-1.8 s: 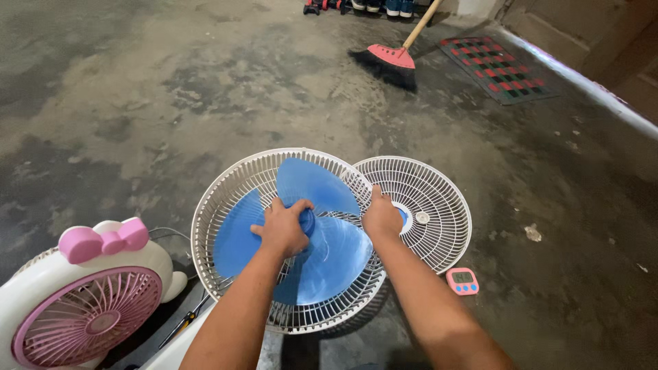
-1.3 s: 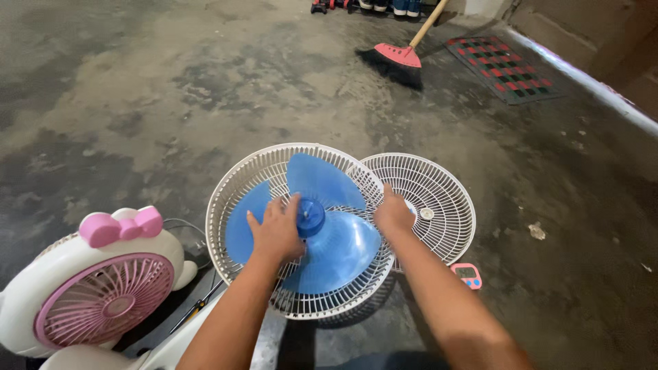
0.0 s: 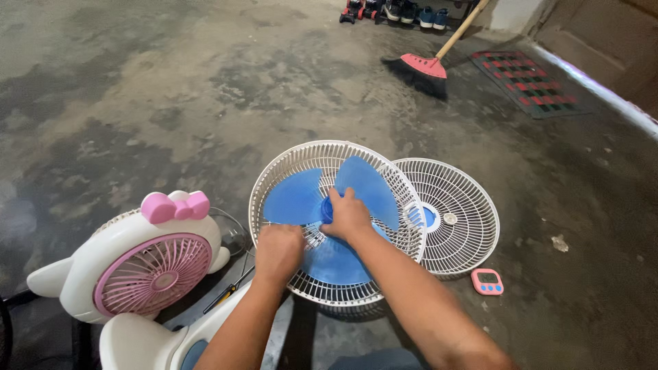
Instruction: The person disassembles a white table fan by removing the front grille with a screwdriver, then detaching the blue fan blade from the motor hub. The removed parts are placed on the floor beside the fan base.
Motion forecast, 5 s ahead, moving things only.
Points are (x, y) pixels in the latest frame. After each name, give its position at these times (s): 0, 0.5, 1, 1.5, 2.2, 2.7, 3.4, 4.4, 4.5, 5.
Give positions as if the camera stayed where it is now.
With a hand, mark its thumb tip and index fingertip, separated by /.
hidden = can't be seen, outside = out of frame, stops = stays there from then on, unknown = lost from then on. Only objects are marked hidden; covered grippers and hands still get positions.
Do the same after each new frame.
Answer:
left hand: (300, 239)/(295, 237) (305, 246)/(310, 235) (284, 241)/(281, 212) (287, 249)/(277, 209) (282, 240)/(264, 204) (276, 237)/(265, 211) (270, 239)/(257, 226) (267, 235)/(255, 228) (268, 236)/(255, 229) (269, 226)/(255, 225)
right hand: (322, 231)/(331, 194) (327, 233)/(337, 200) (328, 231)/(334, 191) (333, 232)/(329, 199) (332, 229)/(324, 201) (331, 229)/(322, 201) (327, 234)/(338, 199) (340, 238)/(325, 208) (336, 235)/(325, 206) (341, 239)/(324, 205)

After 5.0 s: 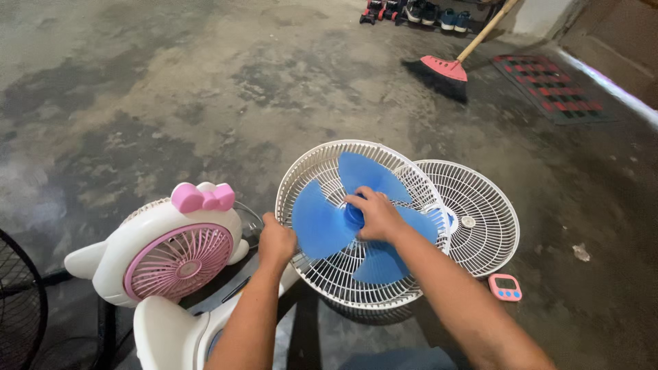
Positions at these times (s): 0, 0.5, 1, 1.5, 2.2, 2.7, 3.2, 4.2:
white table fan: (333, 250) (333, 247) (345, 236) (369, 187) (364, 161) (372, 179) (370, 189) (323, 207)
blue fan blade: (357, 216) (371, 210) (371, 210) (371, 210) (371, 210) (371, 210) (366, 146) (279, 150)
left hand: (289, 220)/(275, 219) (295, 227)/(276, 220) (297, 222)/(282, 216) (314, 177)/(297, 166) (279, 175)/(270, 155) (307, 159)/(268, 120) (388, 188)/(365, 108) (300, 190)/(274, 132)
right hand: (359, 236)/(344, 201) (433, 208)/(441, 209) (460, 195)/(457, 199) (537, 97)/(532, 94) (529, 75)/(524, 64) (546, 77)/(540, 66) (547, 86)/(548, 74) (414, 136)/(401, 108)

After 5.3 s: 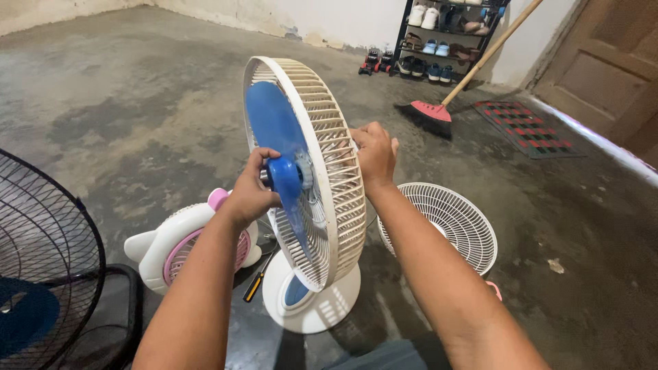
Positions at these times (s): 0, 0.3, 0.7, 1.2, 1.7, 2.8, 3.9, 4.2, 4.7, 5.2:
blue fan blade: (282, 172) (236, 181) (162, 215) (206, 206) (218, 190) (175, 107) (504, 155) (502, 202) (479, 231) (470, 241)
small white fan with pink bow: (190, 247) (190, 247) (187, 251) (186, 205) stops
left hand: (290, 200)/(279, 156) (241, 182)/(234, 158) (169, 218)/(154, 183) (215, 197)/(210, 176) (228, 208)/(201, 167) (203, 110)/(115, 67) (434, 177)/(429, 139) (440, 218)/(436, 189) (436, 245)/(434, 220) (434, 241)/(434, 215)
right hand: (335, 142)/(343, 135) (358, 134)/(362, 133) (356, 136)/(361, 140) (340, 145)/(346, 139) (342, 145)/(352, 130) (311, 92)/(301, 87) (532, 169)/(523, 165) (516, 208)/(510, 206) (478, 241)/(475, 236) (475, 259)/(498, 272)

